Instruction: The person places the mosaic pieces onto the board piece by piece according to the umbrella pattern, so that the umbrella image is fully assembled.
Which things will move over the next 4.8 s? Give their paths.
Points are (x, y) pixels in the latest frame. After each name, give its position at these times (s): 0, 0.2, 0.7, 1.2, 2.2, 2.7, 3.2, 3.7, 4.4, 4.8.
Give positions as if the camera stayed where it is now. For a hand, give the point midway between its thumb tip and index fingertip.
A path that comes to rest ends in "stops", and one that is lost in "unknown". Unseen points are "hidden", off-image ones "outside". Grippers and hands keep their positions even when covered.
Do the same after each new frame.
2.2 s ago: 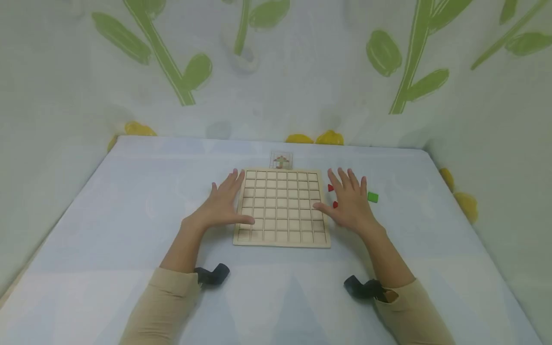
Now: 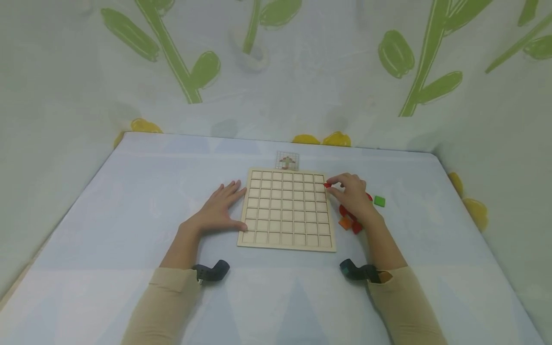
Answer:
small red triangle tile: (328, 185) (322, 184) (310, 179) (292, 178) (287, 185) stops
right hand: (327, 187) (321, 185) (307, 180) (291, 179) (285, 184) (286, 184) (292, 182) (311, 178) (340, 178) (356, 181)

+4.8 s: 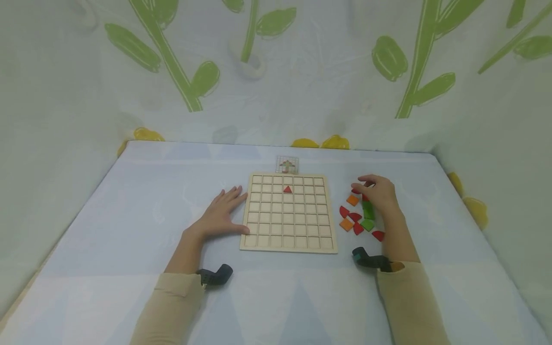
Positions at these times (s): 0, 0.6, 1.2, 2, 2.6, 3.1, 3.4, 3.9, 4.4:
red quarter-circle tile: (355, 191) (354, 188) (350, 185) (347, 184) (339, 186) (330, 186) (320, 189) (307, 194) (300, 196)
right hand: (355, 182) (353, 188) (349, 185) (348, 184) (340, 186) (328, 187) (318, 190) (302, 195) (296, 196)

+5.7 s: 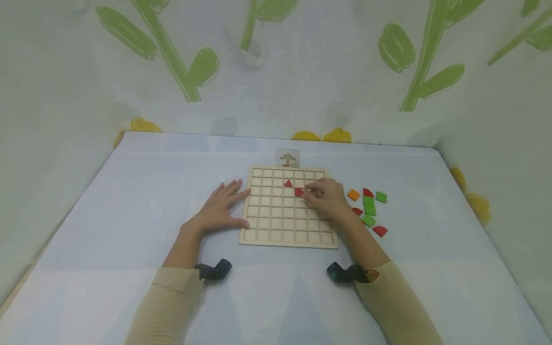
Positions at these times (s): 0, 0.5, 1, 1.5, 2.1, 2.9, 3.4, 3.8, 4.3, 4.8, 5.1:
red quarter-circle tile: (367, 193) (367, 193) hidden hidden (365, 191) (364, 189) (354, 183) (345, 182) (327, 180) (313, 181) (302, 183)
right hand: (302, 191) (322, 193) (345, 187) (366, 187) (364, 191) (365, 189) (355, 184) (346, 182) (327, 181) (311, 181) (302, 184)

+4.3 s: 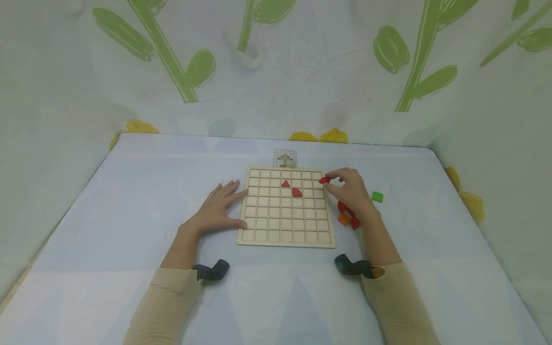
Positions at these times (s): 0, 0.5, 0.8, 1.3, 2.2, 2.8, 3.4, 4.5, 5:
red quarter-circle tile: (324, 180) (310, 181) (299, 183) (286, 186) (275, 192) stops
right hand: (324, 181) (309, 181) (299, 184) (284, 187) (274, 194) (280, 196) (291, 201) (327, 204) (335, 207)

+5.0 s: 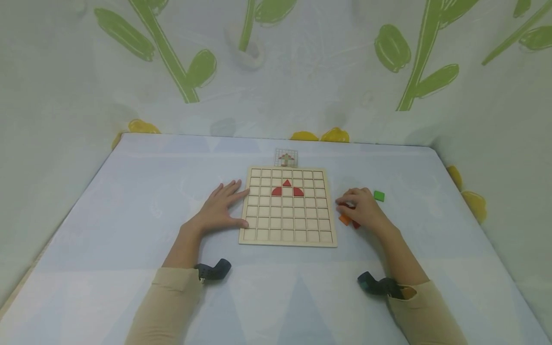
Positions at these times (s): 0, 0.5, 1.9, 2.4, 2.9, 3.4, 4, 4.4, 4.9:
red quarter-circle tile: (342, 205) (342, 204) (337, 200) (326, 203) (316, 202) (307, 199) (295, 192) (280, 192) (270, 195)
right hand: (336, 206) (337, 205) (333, 202) (322, 205) (312, 204) (303, 200) (289, 192) (277, 192) (265, 197)

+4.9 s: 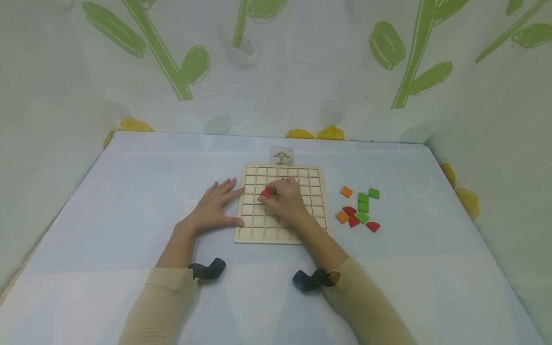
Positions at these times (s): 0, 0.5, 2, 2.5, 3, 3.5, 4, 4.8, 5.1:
right hand: (260, 195) (255, 198) (262, 204) (271, 208) (286, 210) (308, 211) (332, 209) (346, 210) (344, 207)

